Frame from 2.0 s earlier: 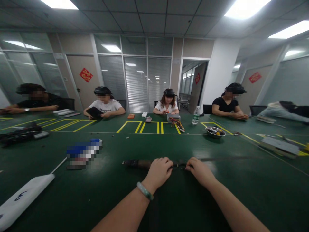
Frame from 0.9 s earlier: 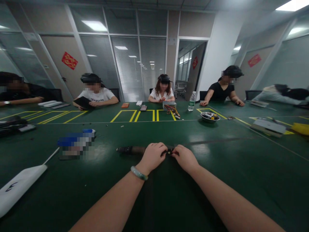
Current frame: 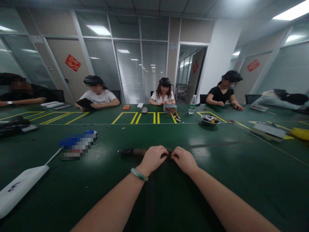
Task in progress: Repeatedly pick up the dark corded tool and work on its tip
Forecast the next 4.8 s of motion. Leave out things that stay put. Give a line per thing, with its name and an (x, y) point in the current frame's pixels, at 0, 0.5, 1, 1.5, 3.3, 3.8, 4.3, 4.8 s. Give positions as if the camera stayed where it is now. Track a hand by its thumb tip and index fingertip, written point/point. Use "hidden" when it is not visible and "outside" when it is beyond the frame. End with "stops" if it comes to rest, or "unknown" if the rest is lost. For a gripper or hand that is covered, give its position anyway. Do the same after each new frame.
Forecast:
dark corded electric screwdriver: (145, 153) (147, 152) (147, 152) (146, 152) (240, 148) stops
left hand: (167, 157)/(169, 155) (167, 156)/(169, 154) (167, 156)/(168, 155) (166, 156)/(168, 155) (169, 163)/(169, 151) stops

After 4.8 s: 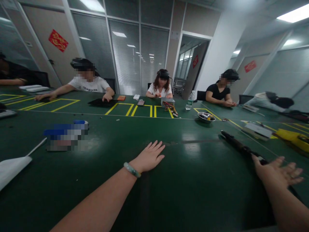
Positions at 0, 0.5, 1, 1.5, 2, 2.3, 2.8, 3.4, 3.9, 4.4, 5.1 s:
dark corded electric screwdriver: (242, 148) (231, 146) (221, 145) (144, 144) (142, 143) (142, 145) stops
left hand: (165, 157)/(166, 146) (164, 157)/(166, 146) (165, 156)/(166, 144) (163, 155)/(165, 137) (163, 151)/(165, 144) (164, 151)/(165, 147) (163, 152)/(165, 147) (164, 151)/(166, 150) stops

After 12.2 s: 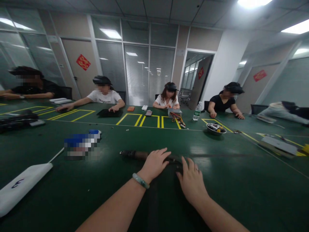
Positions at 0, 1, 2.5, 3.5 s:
left hand: (167, 161)/(171, 153) (169, 164)/(169, 162) stops
right hand: (179, 170)/(180, 159) (188, 163)/(188, 163) (176, 166)/(175, 167) (174, 162)/(172, 161)

